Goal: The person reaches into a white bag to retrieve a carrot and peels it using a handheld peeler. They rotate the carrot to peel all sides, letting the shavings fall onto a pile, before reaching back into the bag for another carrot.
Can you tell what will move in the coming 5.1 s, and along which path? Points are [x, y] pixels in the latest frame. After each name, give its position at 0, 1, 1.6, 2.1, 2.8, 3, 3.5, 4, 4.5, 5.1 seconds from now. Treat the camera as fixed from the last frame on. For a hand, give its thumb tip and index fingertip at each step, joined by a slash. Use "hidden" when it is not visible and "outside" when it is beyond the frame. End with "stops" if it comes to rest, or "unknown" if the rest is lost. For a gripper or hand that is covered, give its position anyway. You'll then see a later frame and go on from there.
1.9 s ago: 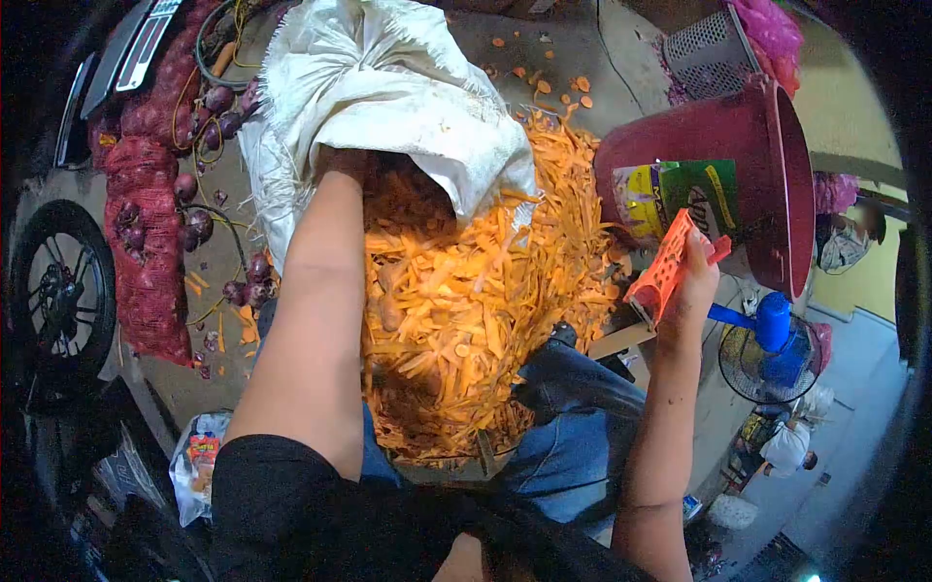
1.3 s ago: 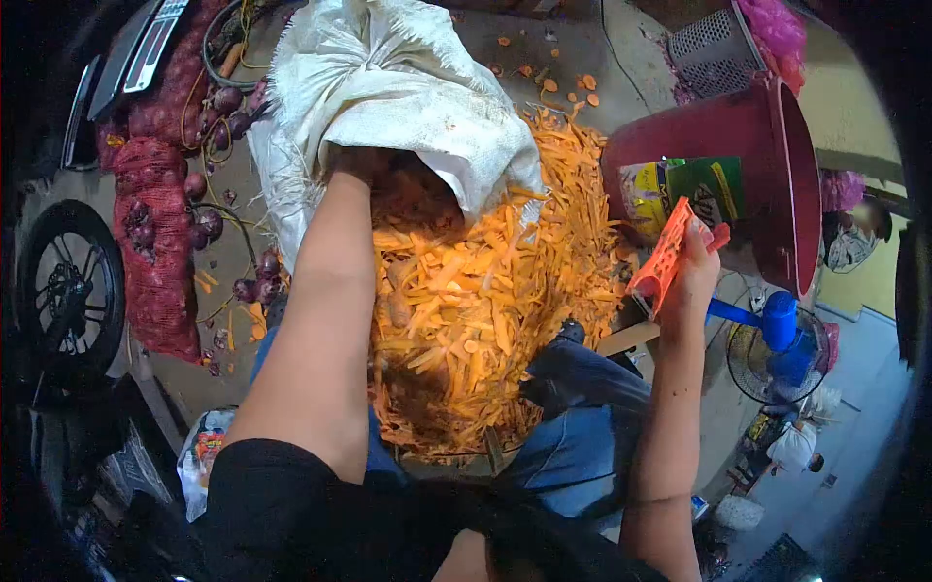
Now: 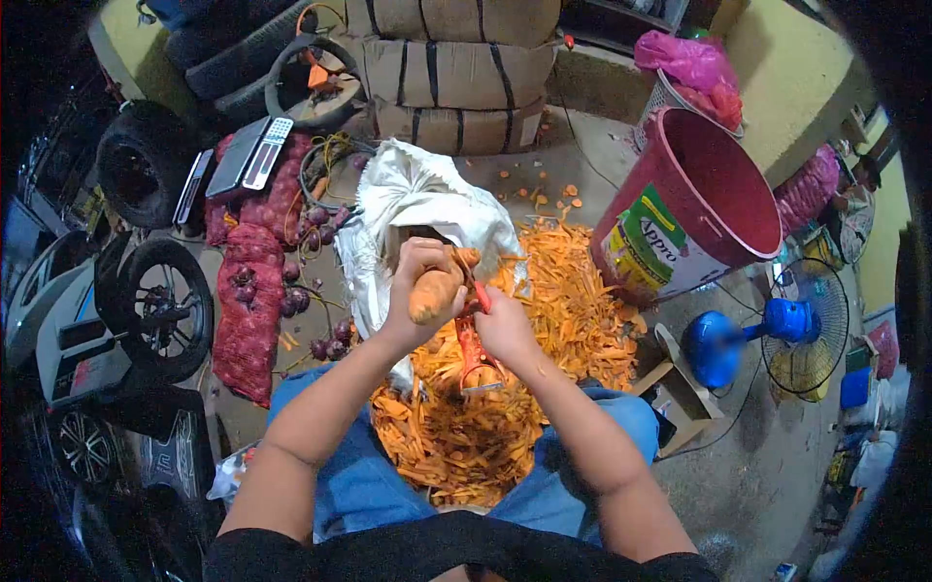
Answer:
large carrot: [435, 290] [457, 281] [482, 307] [484, 294] [490, 308] [489, 308] [482, 302] [480, 315] [514, 345] [470, 318]
orange plastic peeler: [475, 354] [522, 289] [507, 277] [505, 279] [505, 282] [504, 284] [551, 250] [496, 279] [592, 246] [489, 278]
red-handled knife: [478, 290] [552, 244] [556, 231] [552, 231] [549, 231] [545, 237] [596, 229] [541, 233] [633, 234] [532, 230]
left hand: [461, 289]/[445, 266] [439, 255]/[459, 264] [478, 273]/[503, 285] [480, 272]/[506, 284] [483, 271]/[509, 285] [486, 278]/[510, 292] [478, 280]/[497, 298] [481, 277]/[505, 291] [506, 323]/[520, 336] [477, 281]/[497, 298]
right hand: [480, 315]/[480, 307] [526, 252]/[521, 263] [532, 238]/[524, 252] [530, 235]/[523, 249] [527, 239]/[517, 255] [531, 240]/[530, 255] [574, 222]/[566, 232] [517, 235]/[515, 245] [614, 223]/[609, 233] [502, 234]/[503, 243]

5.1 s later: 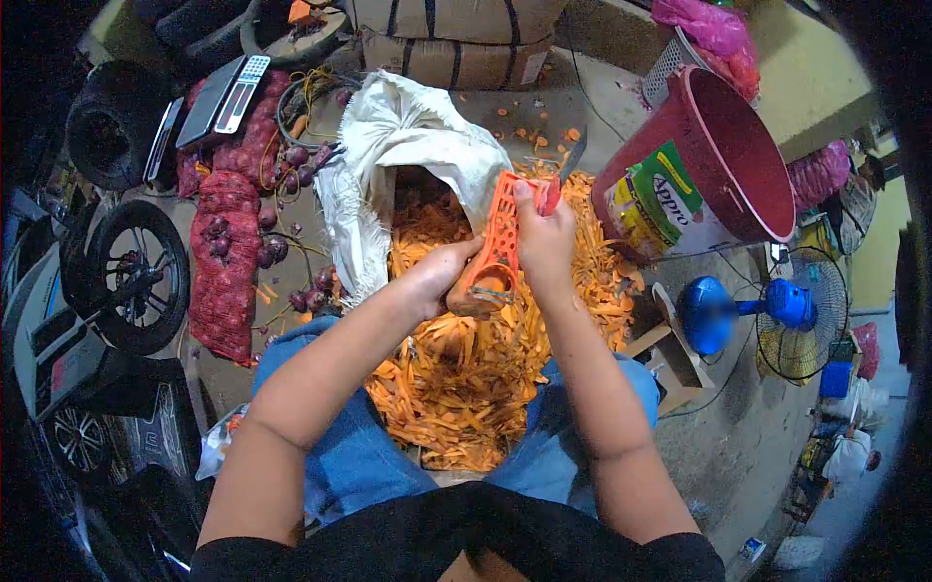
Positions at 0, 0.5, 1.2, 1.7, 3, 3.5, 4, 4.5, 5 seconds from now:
large carrot: [475, 282] [482, 284] [469, 278] [479, 277] [480, 246] [491, 276] [513, 302] [487, 292] [508, 298]
orange plastic peeler: [501, 237] [505, 241] [506, 232] [510, 238] [521, 220] [502, 235] [577, 202] [490, 245] [589, 197]
red-handled knife: [558, 183] [557, 192] [574, 185] [562, 196] [588, 182] [569, 196] [622, 186] [544, 190] [643, 184]
left hand: [485, 238]/[507, 259] [491, 242]/[511, 259] [478, 236]/[501, 252] [490, 236]/[513, 252] [474, 219]/[503, 231] [482, 225]/[512, 234] [505, 262]/[523, 273] [478, 235]/[507, 245] [506, 276]/[524, 292]
right hand: [521, 185]/[519, 195] [534, 189]/[532, 199] [537, 179]/[531, 187] [538, 187]/[534, 201] [551, 170]/[540, 178] [529, 183]/[526, 192] [601, 173]/[594, 181] [520, 188]/[514, 200] [632, 173]/[624, 180]

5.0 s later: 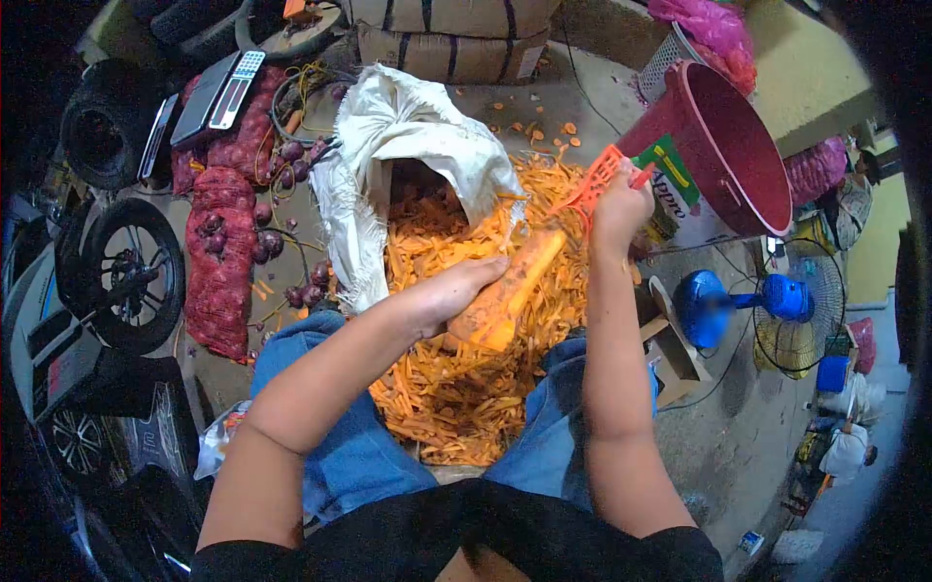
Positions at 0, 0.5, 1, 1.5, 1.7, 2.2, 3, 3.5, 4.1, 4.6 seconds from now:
large carrot: [508, 290] [468, 257] [467, 256] [483, 245] [505, 300] [463, 281] [479, 260] [521, 312] [493, 282] [497, 281]
orange plastic peeler: [588, 189] [538, 198] [497, 224] [507, 224] [577, 193] [485, 241] [515, 221] [603, 190] [497, 237] [580, 194]
red-handled knife: [642, 176] [595, 168] [567, 175] [567, 176] [626, 176] [547, 185] [586, 179] [647, 181] [550, 188] [640, 180]
left hand: [507, 267]/[525, 284] [469, 230]/[490, 247] [470, 213]/[501, 224] [475, 212]/[508, 222] [503, 250]/[526, 267] [474, 226]/[505, 244] [477, 226]/[504, 240] [517, 271]/[535, 289] [481, 224]/[509, 235] [500, 254]/[518, 265]
right hand: [631, 165]/[623, 172] [570, 163]/[564, 168] [534, 165]/[523, 177] [535, 171]/[529, 186] [602, 162]/[592, 173] [520, 181]/[512, 190] [557, 171]/[547, 182] [629, 167]/[620, 178] [528, 183]/[521, 199] [620, 166]/[604, 171]

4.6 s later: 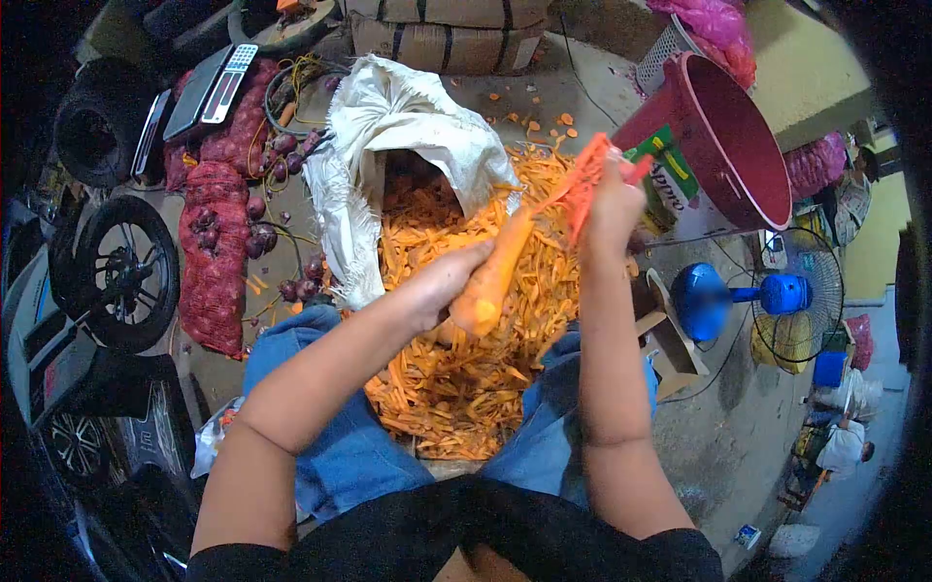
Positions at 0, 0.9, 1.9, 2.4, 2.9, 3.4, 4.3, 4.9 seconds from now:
large carrot: [492, 274] [494, 274] [480, 253] [480, 260] [474, 260] [485, 289] [507, 301] [484, 277]
orange plastic peeler: [578, 185] [622, 179] [575, 184] [495, 220] [506, 210] [523, 197] [625, 185] [498, 219]
red-handled knife: [639, 170] [682, 181] [639, 167] [548, 179] [578, 169] [574, 172] [677, 187] [547, 182]
left hand: [495, 246]/[514, 257] [490, 239]/[511, 252] [477, 227]/[502, 243] [482, 219]/[507, 226] [472, 218]/[498, 231] [488, 239]/[511, 247] [499, 263]/[515, 271] [484, 231]/[509, 241]
right hand: [619, 156]/[603, 161] [657, 161]/[650, 165] [610, 158]/[598, 163] [544, 165]/[543, 178] [545, 162]/[539, 167] [566, 159]/[563, 167] [653, 169]/[643, 174] [547, 168]/[544, 178]

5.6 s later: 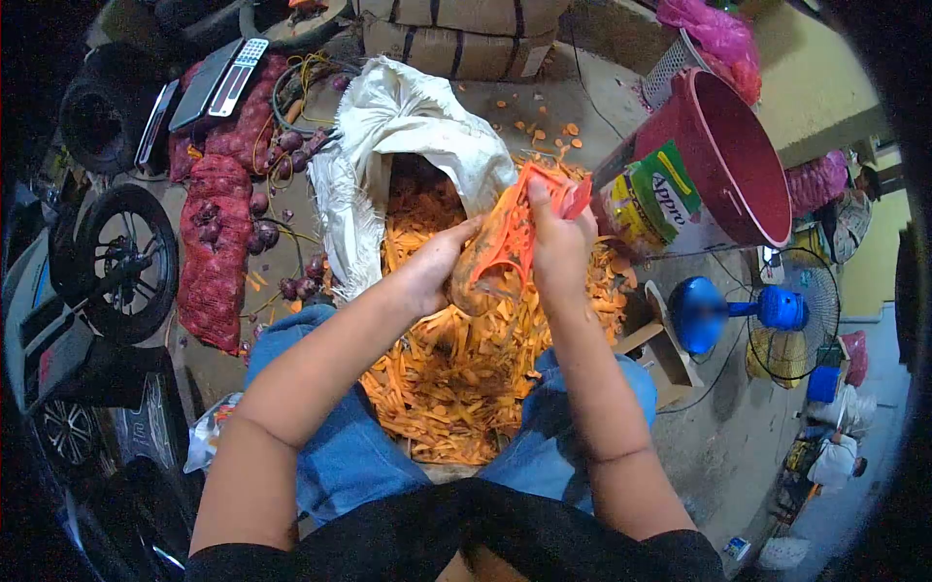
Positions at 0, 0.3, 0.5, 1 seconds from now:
large carrot: [481, 262] [506, 288] [508, 278] [502, 291]
orange plastic peeler: [510, 233] [563, 206] [629, 201] [574, 205]
red-handled knife: [585, 189] [618, 186] [680, 201] [623, 186]
left hand: [482, 220]/[508, 230] [508, 246]/[528, 252] [508, 250]/[527, 256] [504, 256]/[523, 267]
right hand: [538, 184]/[541, 194] [589, 180]/[592, 188] [651, 182]/[647, 190] [599, 175]/[599, 185]

